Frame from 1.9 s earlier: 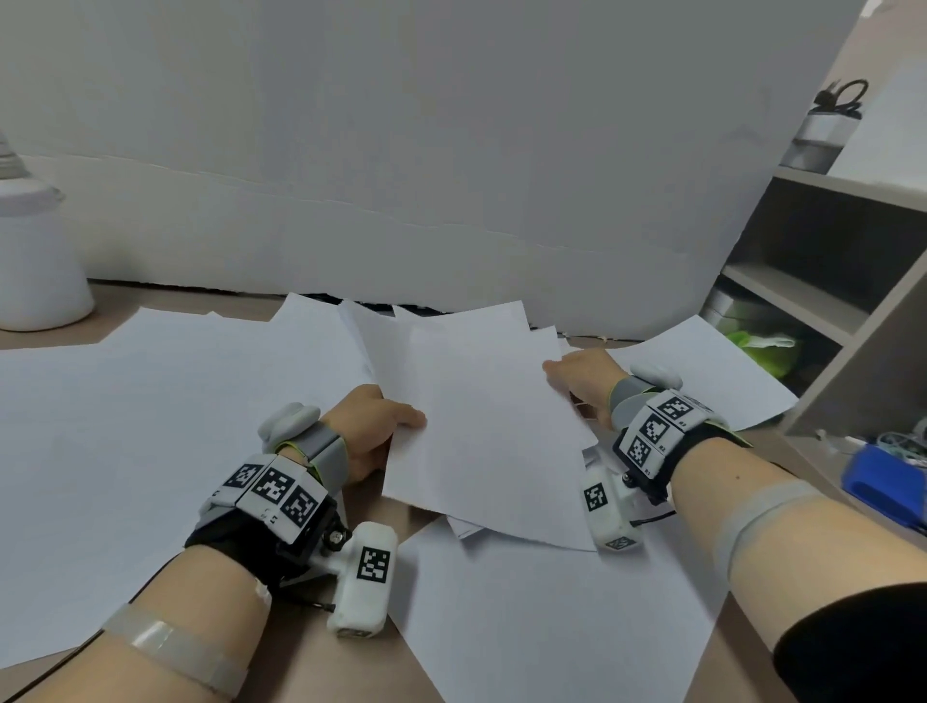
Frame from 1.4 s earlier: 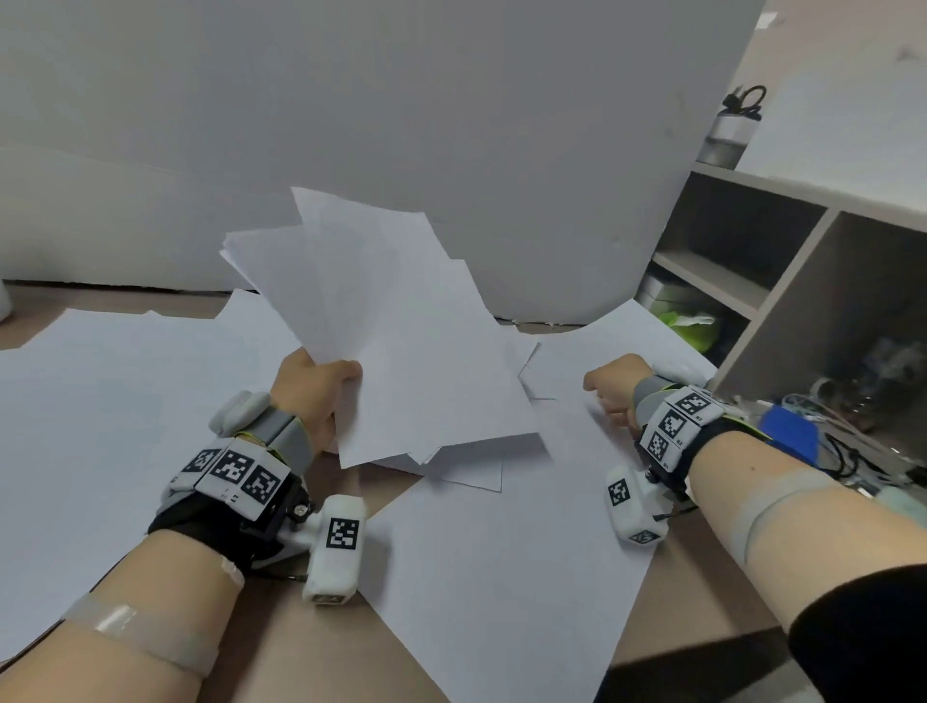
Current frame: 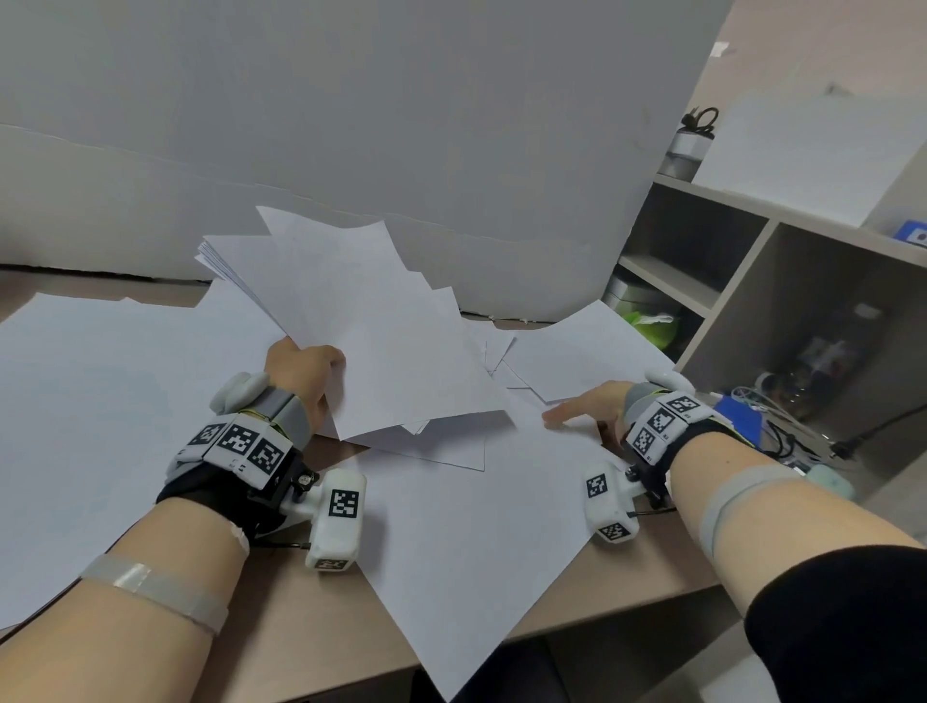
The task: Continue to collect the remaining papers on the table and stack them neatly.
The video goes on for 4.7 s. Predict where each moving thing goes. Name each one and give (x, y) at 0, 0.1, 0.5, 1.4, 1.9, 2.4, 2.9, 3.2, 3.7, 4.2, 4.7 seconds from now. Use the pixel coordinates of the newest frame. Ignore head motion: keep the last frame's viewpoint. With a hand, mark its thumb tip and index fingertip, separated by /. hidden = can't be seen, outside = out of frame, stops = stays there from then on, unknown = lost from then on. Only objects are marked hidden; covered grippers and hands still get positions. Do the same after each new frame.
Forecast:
stack of white paper: (359, 326) (360, 325) (366, 325) (371, 327) (369, 333) (381, 347) (388, 365) (393, 385) (411, 362) (403, 365) (410, 377)
white paper sheet: (471, 529) (466, 524) (475, 480) (477, 448) (464, 302) (454, 172) (439, 210) (453, 306) (435, 364) hidden hidden
left hand: (342, 363)/(337, 348) (342, 362)/(335, 345) (346, 363)/(340, 349) (353, 362)/(346, 349) (353, 366)/(348, 350) (363, 376)/(356, 361) (358, 387)/(357, 378) (365, 378)/(359, 373) (381, 354)/(384, 368) (360, 387)/(359, 388) (367, 404)/(363, 402)
right hand: (534, 433)/(573, 425) (543, 438)/(581, 430) (567, 397)/(591, 400) (573, 326)/(585, 314) (499, 169)/(518, 183) (467, 103)/(477, 118) (504, 212)/(530, 231) (514, 356)/(521, 359) (473, 411)/(480, 402) (493, 388)/(487, 386) (504, 407)/(496, 405)

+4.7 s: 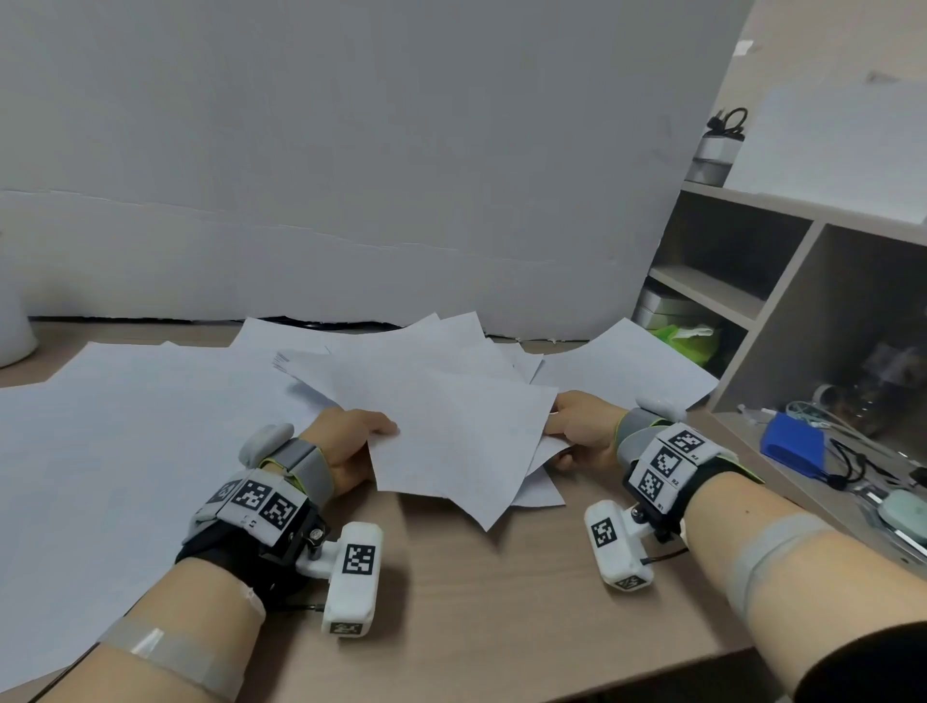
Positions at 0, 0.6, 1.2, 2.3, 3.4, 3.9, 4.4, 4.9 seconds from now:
stack of white paper: (435, 409) (417, 399) (369, 324) (361, 348) (335, 351) (366, 349) (372, 358) (368, 357)
white paper sheet: (626, 371) (618, 378) (551, 401) (525, 399) (479, 356) (503, 303) (516, 235) (490, 195)
white paper sheet: hidden (447, 475) (447, 475) (447, 475) (447, 475) (475, 457) (532, 430) (639, 470)
left hand: (391, 438)/(388, 435) (376, 428)/(378, 420) (355, 374)/(351, 362) (342, 389)/(328, 377) (325, 390)/(310, 380) (346, 388)/(329, 386) (351, 401)/(336, 394) (350, 403)/(344, 381)
right hand: (533, 435)/(524, 435) (612, 411)/(622, 413) (536, 443)/(521, 442) (532, 411)/(571, 407) (489, 382)/(494, 389) (546, 291)/(563, 307) (564, 201)/(572, 254) (543, 146)/(559, 222)

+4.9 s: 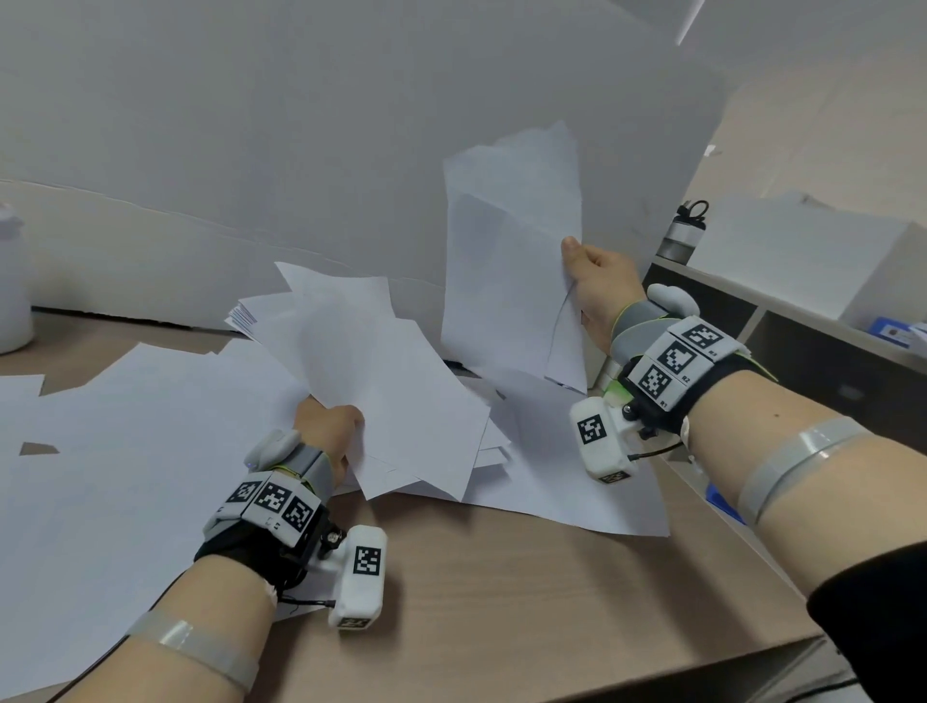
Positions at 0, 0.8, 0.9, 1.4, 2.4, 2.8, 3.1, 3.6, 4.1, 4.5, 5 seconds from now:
stack of white paper: (377, 383) (368, 360) (374, 361) (398, 390) (415, 432) (429, 440) (430, 445) (438, 461) (440, 461) (436, 438) (430, 412)
white paper sheet: (514, 261) (504, 369) (509, 389) (477, 395) (464, 446) (483, 470) (480, 488) hidden hidden hidden hidden
white paper sheet: (565, 471) (565, 471) (565, 471) (565, 471) (565, 471) (565, 471) (565, 471) (565, 471) (565, 471) (642, 468) (624, 450)
left hand: (356, 424)/(350, 403) (362, 413)/(370, 398) (377, 415)/(380, 399) (386, 422)/(393, 403) (387, 441)/(387, 422) (379, 441)/(384, 424) (392, 434)/(395, 422) (362, 456)/(376, 445) (376, 463)/(376, 445) (386, 449)/(382, 426) (383, 437)/(377, 410)
right hand: (559, 227)/(559, 284) (596, 304)/(596, 324) (591, 320)/(588, 334) (551, 335)/(552, 344) (512, 409)/(515, 404) (537, 418)/(532, 405) (521, 408)/(516, 400) (523, 440)/(520, 426) (572, 450)/(598, 444) (577, 495)/(618, 487) (608, 447)/(624, 446)

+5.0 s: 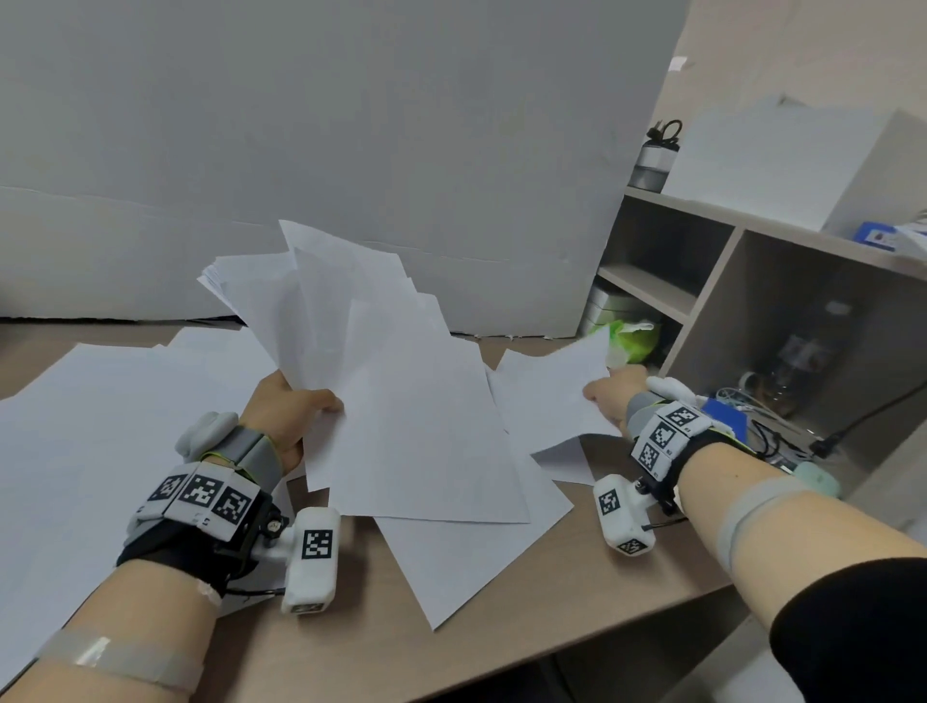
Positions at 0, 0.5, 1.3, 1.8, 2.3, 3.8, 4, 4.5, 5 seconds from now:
stack of white paper: (391, 380) (386, 410) (379, 412) (373, 407) (307, 281) (260, 396) (272, 395) (321, 307) (297, 199)
white paper sheet: (553, 394) (477, 267) (389, 397) hidden hidden hidden hidden hidden hidden
left hand: (341, 411)/(334, 384) (342, 423)/(336, 401) (346, 425)/(340, 424) (317, 443)/(313, 424) (286, 348)/(267, 342) (296, 434)/(280, 436) (273, 434)/(252, 433) (252, 380)/(250, 362) (247, 285)/(226, 258)
right hand: (587, 394)/(604, 391) (514, 261)/(506, 266) (431, 406)/(438, 400) (477, 399)/(496, 399) (511, 320)/(496, 350) (365, 388)/(373, 414) (391, 387)/(405, 401) (384, 312)/(425, 325) (392, 251)/(411, 247)

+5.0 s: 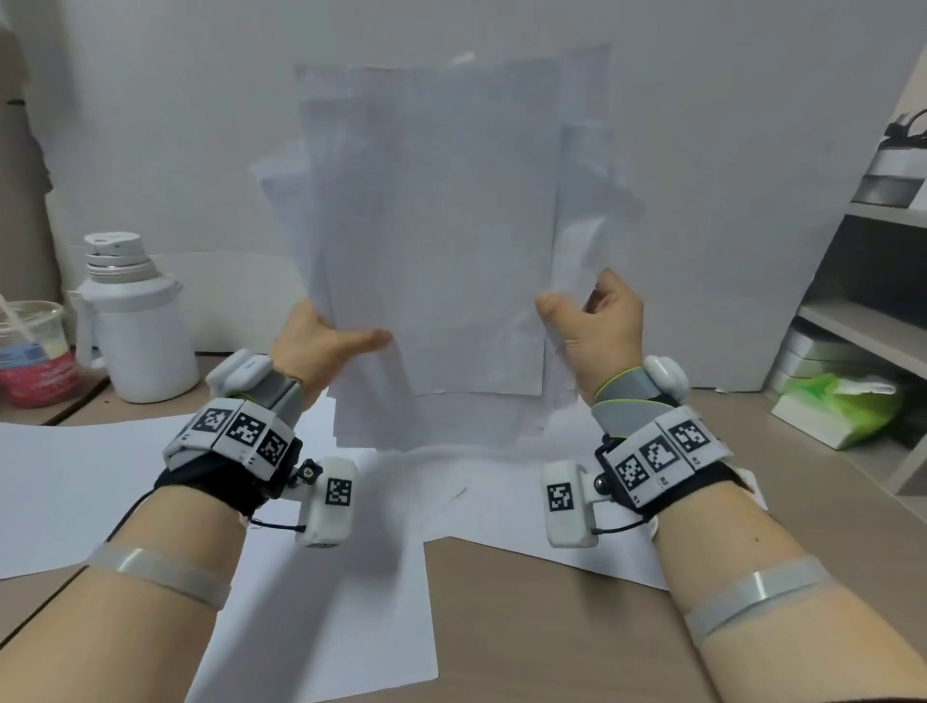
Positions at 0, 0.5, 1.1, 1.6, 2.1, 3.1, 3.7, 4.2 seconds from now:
stack of white paper: (449, 254) (461, 283) (473, 270) (468, 298) (468, 310) (415, 257) (488, 336) (489, 360)
left hand: (398, 339)/(382, 311) (382, 323)/(356, 276) (392, 269)/(373, 226) (408, 286)/(382, 254) (413, 303)/(405, 264) (363, 284)/(345, 266) (391, 341)/(380, 316) (402, 347)/(390, 321)
right hand: (541, 301)/(564, 298) (529, 312)/(548, 304) (545, 282)/(556, 262) (534, 293)/(548, 277) (527, 306)/(538, 294) (513, 329)/(520, 312) (587, 333)/(594, 323) (575, 350)/(582, 332)

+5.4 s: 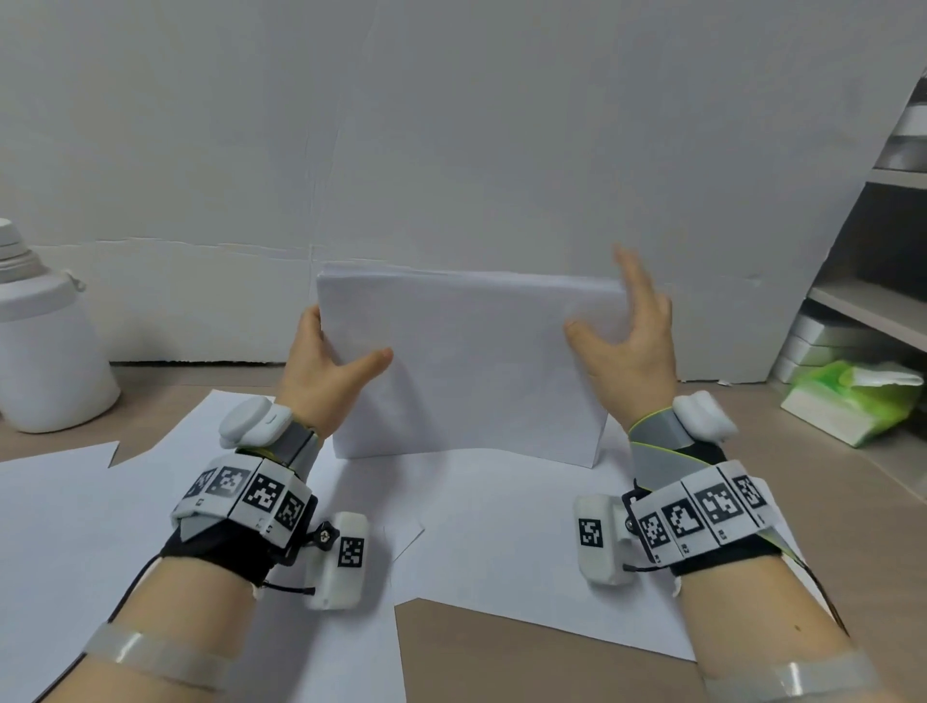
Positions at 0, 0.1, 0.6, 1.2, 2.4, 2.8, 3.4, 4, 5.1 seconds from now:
stack of white paper: (472, 365) (470, 365) (477, 366) (470, 363) (471, 364) (467, 360) (486, 309) (433, 256) (351, 361)
left hand: (389, 352)/(350, 314) (389, 354)/(362, 318) (392, 355)/(361, 328) (384, 365)/(373, 346) (369, 360)/(355, 332) (375, 376)/(370, 352) (363, 344)/(354, 322) (409, 333)/(410, 319) (354, 425)/(343, 420)
right hand: (572, 321)/(619, 246) (574, 323)/(590, 270) (576, 366)/(577, 343) (568, 398)/(560, 377) (565, 395)/(557, 379) (560, 389)/(556, 383) (585, 360)/(590, 356) (518, 351)/(510, 329) (533, 476)/(547, 499)

